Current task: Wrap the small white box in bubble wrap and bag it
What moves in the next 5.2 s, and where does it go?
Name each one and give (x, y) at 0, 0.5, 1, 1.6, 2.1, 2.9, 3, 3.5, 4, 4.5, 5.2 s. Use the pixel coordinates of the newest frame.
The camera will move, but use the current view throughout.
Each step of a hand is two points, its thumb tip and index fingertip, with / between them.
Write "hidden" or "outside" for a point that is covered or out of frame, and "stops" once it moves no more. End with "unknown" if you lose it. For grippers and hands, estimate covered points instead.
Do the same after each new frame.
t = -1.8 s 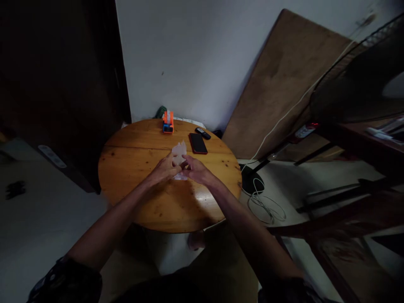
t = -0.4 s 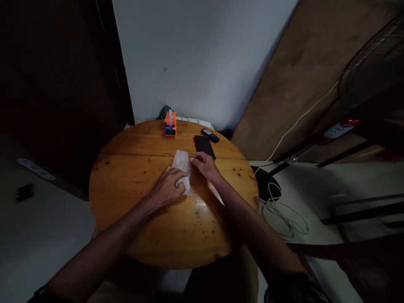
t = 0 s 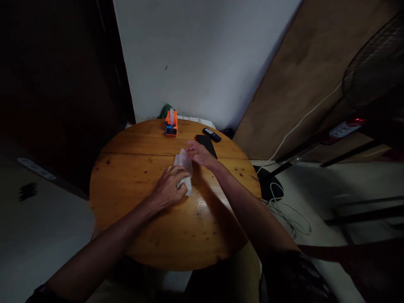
bubble wrap sheet: (184, 170) (184, 173) (184, 171) (183, 168) (179, 168) (178, 183) (180, 185) (181, 184) (178, 181) stops
left hand: (182, 185)/(191, 177) (182, 186)/(192, 177) (183, 185)/(192, 177) (182, 184)/(188, 179) (179, 184)/(182, 174) (174, 189)/(179, 175) (173, 194)/(179, 175) (182, 190)/(183, 183) (179, 179)/(179, 174) (180, 180)/(178, 170) (180, 180)/(178, 163)
right hand: (187, 156)/(184, 146) (185, 159)/(184, 149) (182, 158)/(190, 159) (181, 153)/(188, 153) (178, 158)/(186, 158) (184, 193)/(185, 192) (184, 194)/(183, 192) (186, 184)/(189, 184) (181, 182)/(181, 163) (181, 176)/(182, 162) (180, 164)/(182, 153)

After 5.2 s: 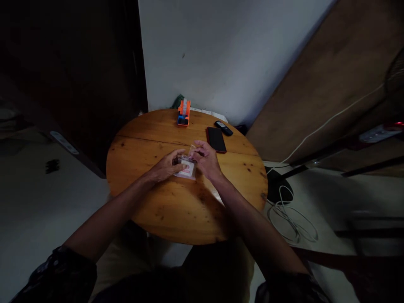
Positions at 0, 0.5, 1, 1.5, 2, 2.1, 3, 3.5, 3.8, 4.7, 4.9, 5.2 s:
left hand: (187, 167)/(187, 152) (187, 163)/(187, 154) (184, 166)/(187, 158) (184, 166)/(185, 159) (183, 165)/(187, 154) (183, 165)/(186, 154) (174, 158)/(174, 153) (180, 165)/(180, 150) (181, 166)/(181, 150) (186, 169)/(185, 152) (188, 171)/(185, 152) (188, 173)/(186, 153)
right hand: (189, 153)/(191, 143) (188, 160)/(185, 149) (189, 165)/(182, 157) (189, 180)/(180, 169) (186, 186)/(179, 173) (187, 187)/(179, 174) (199, 154)/(197, 152) (201, 152)/(200, 152) (193, 165)/(192, 163) (195, 157)/(194, 160) (201, 152)/(199, 155) (207, 147)/(205, 148)

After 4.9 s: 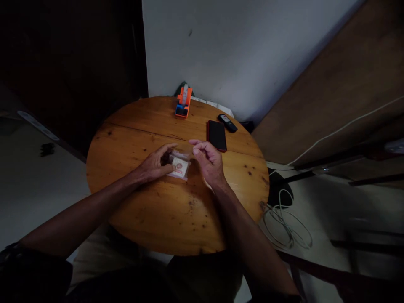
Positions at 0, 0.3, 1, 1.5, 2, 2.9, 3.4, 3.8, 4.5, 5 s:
bubble wrap sheet: (179, 166) (183, 165) (187, 162) (185, 163) (182, 170) (184, 159) (181, 158) stops
small white box with red logo: (179, 167) (181, 170) (186, 170) (184, 174) (178, 172) stops
left hand: (178, 169)/(179, 146) (179, 172)/(180, 147) (184, 175)/(182, 142) (181, 167)/(182, 159) (176, 164)/(184, 150) (174, 158)/(167, 156) (159, 149)/(157, 143) (160, 147)/(160, 144) (161, 137)/(164, 133) (157, 171)/(171, 162)
right hand: (195, 149)/(193, 152) (204, 143)/(202, 144) (197, 148)/(201, 140) (204, 145)/(207, 142) (186, 155)/(188, 158) (202, 147)/(200, 152) (206, 150)/(205, 145) stops

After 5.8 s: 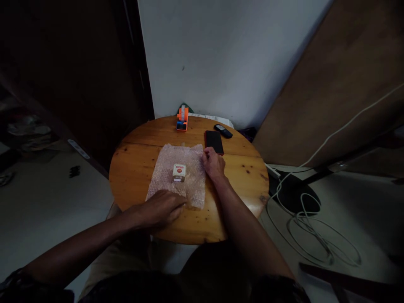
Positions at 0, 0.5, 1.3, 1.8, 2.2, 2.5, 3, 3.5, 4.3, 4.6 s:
small white box with red logo: (179, 173) (179, 173) (180, 172) (226, 170) stops
left hand: (180, 209)/(181, 213) (190, 210)/(196, 198) (197, 221)/(199, 197) (200, 220)/(197, 199) (201, 219)/(200, 195) (198, 222)/(198, 198) (178, 187)/(177, 167) (177, 187)/(172, 165) (185, 190)/(185, 169) (194, 195)/(193, 172)
right hand: (203, 155)/(203, 151) (206, 154)/(205, 149) (183, 178)/(184, 166) (227, 174)/(230, 166) (188, 182)/(180, 174) (195, 169)/(195, 166) (194, 172)/(196, 167) (196, 170)/(198, 165) (199, 170)/(196, 165) (201, 172)/(196, 164)

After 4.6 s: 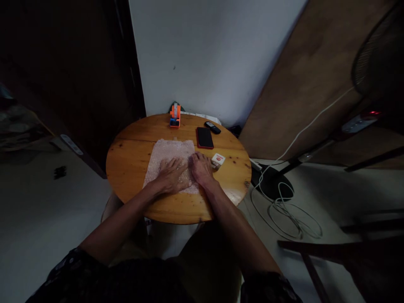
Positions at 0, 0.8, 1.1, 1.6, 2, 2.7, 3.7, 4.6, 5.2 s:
bubble wrap sheet: (172, 166) (171, 167) (171, 167) (171, 166) (172, 167) (173, 163) (171, 166) (174, 157) (175, 158)
small white box with red logo: (217, 161) (204, 154) (155, 164) (186, 156) (179, 162) (175, 164) stops
right hand: (195, 163)/(190, 157) (197, 160)/(197, 151) (146, 169)/(148, 162) (183, 154)/(184, 152) (176, 169)/(175, 155) (178, 171)/(177, 160) (177, 170)/(176, 160) (182, 161)/(183, 160) (183, 161)/(184, 162)

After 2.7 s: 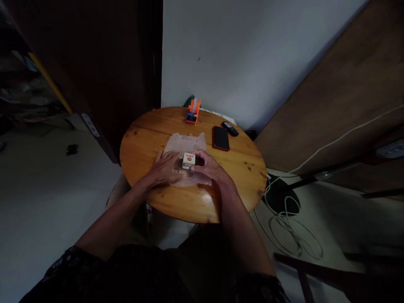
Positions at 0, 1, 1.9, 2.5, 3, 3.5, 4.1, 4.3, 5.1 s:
bubble wrap sheet: (186, 159) (185, 162) (189, 153) (190, 155) (190, 155) (191, 152) (186, 151) (188, 150) (195, 150)
left hand: (180, 174)/(183, 154) (171, 184)/(175, 186) (178, 150)/(176, 153) (189, 157)/(185, 156) (190, 159)/(185, 156) (190, 158)/(189, 153) (170, 154)/(173, 149) (171, 155)/(169, 147) (184, 154)/(181, 151)
right hand: (191, 169)/(191, 157) (190, 168)/(190, 157) (197, 159)/(198, 158) (198, 160)/(199, 160) (200, 159)/(205, 163) (189, 161)/(186, 160) (184, 164)/(182, 158) (184, 164)/(182, 157) (183, 165)/(183, 153)

